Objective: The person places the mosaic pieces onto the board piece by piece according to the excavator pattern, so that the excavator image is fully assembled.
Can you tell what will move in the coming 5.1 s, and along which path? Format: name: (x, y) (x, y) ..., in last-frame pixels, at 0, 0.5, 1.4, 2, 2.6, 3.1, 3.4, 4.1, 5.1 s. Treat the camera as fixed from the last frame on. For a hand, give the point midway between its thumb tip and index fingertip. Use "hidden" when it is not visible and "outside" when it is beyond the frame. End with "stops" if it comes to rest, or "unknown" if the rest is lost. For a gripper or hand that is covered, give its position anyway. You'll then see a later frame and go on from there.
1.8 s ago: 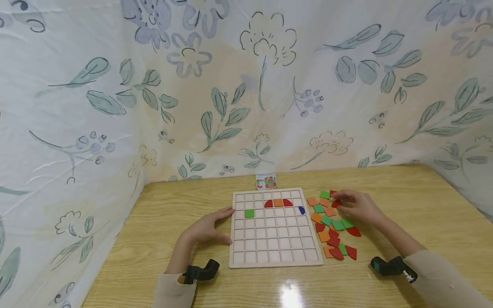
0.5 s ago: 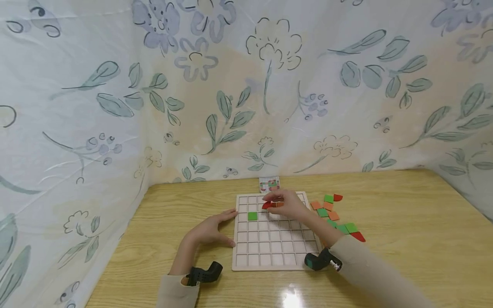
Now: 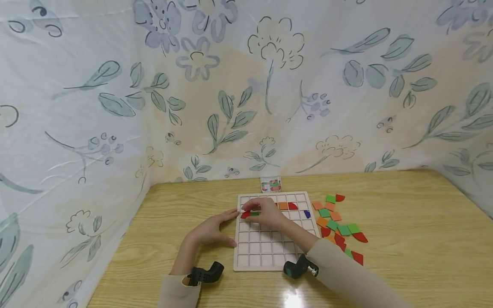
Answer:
teal green square tile: (344, 230) (344, 230) (344, 230) (344, 230) (344, 230) (344, 230) (345, 231) (345, 227) (310, 218)
right hand: (245, 215) (242, 218) (243, 218) (247, 217) (303, 209) (341, 221) (344, 229) (345, 226) (310, 218)

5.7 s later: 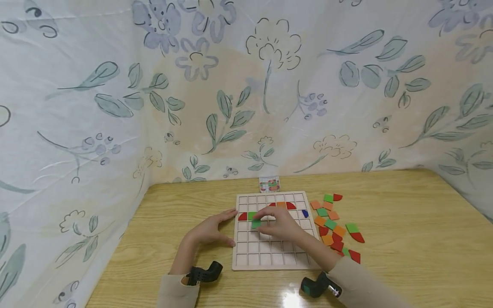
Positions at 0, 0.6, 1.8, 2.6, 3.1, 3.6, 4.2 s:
teal green square tile: (256, 223) (245, 225) stops
right hand: (257, 225) (244, 227) (258, 219) (338, 211) (335, 214) (335, 215) (339, 212)

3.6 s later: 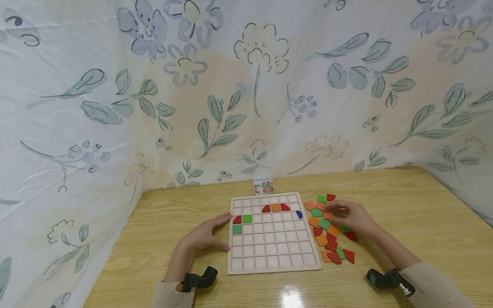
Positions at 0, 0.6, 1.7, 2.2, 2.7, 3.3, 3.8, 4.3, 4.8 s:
orange square tile: (327, 215) (331, 214) (267, 223) (242, 236) (238, 239) stops
right hand: (328, 215) (332, 212) (267, 223) (241, 237) (236, 240) (235, 240) (234, 239) (240, 236) (291, 225)

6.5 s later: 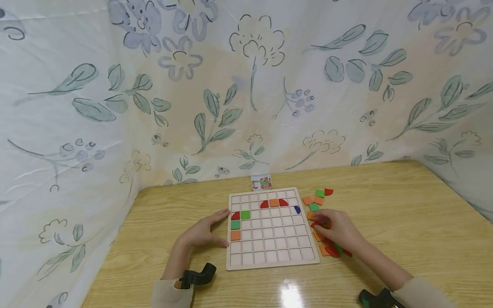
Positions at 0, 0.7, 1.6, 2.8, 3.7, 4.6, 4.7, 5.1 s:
red quarter-circle tile: (315, 224) (315, 223) (317, 222) (247, 234) (235, 245) stops
right hand: (315, 224) (315, 224) (316, 223) (245, 235) (232, 245) (245, 242) (252, 240) (297, 227)

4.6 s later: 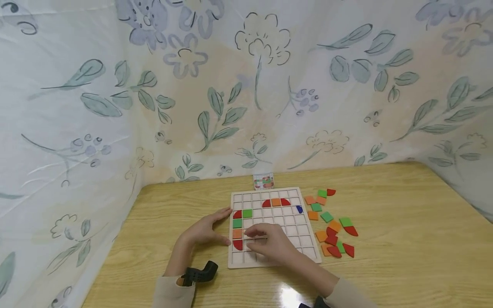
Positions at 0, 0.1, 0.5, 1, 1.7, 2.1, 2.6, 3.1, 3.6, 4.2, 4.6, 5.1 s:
red quarter-circle tile: (351, 231) (351, 231) (351, 231) (351, 231) (352, 229) (353, 224) (354, 224) (354, 224) (354, 224) (354, 222) (339, 220) (292, 225)
right hand: (247, 241) (255, 239) (300, 227) (348, 222) (352, 227) (349, 223) (352, 223) (353, 222) (355, 225) (355, 222) (341, 220) (294, 225)

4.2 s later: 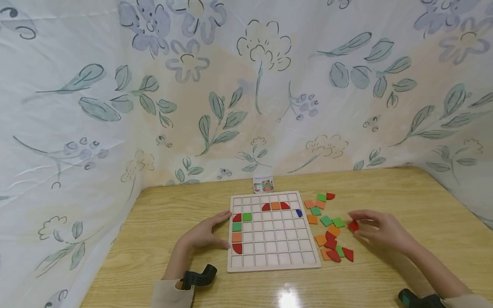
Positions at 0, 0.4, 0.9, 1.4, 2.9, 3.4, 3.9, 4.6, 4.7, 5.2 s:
red quarter-circle tile: (353, 226) (339, 224) (292, 228) (258, 241) (247, 246) stops
right hand: (354, 225) (340, 224) (294, 229) (257, 242) (243, 248) (248, 241) (285, 222) (328, 199) (328, 196) (325, 193)

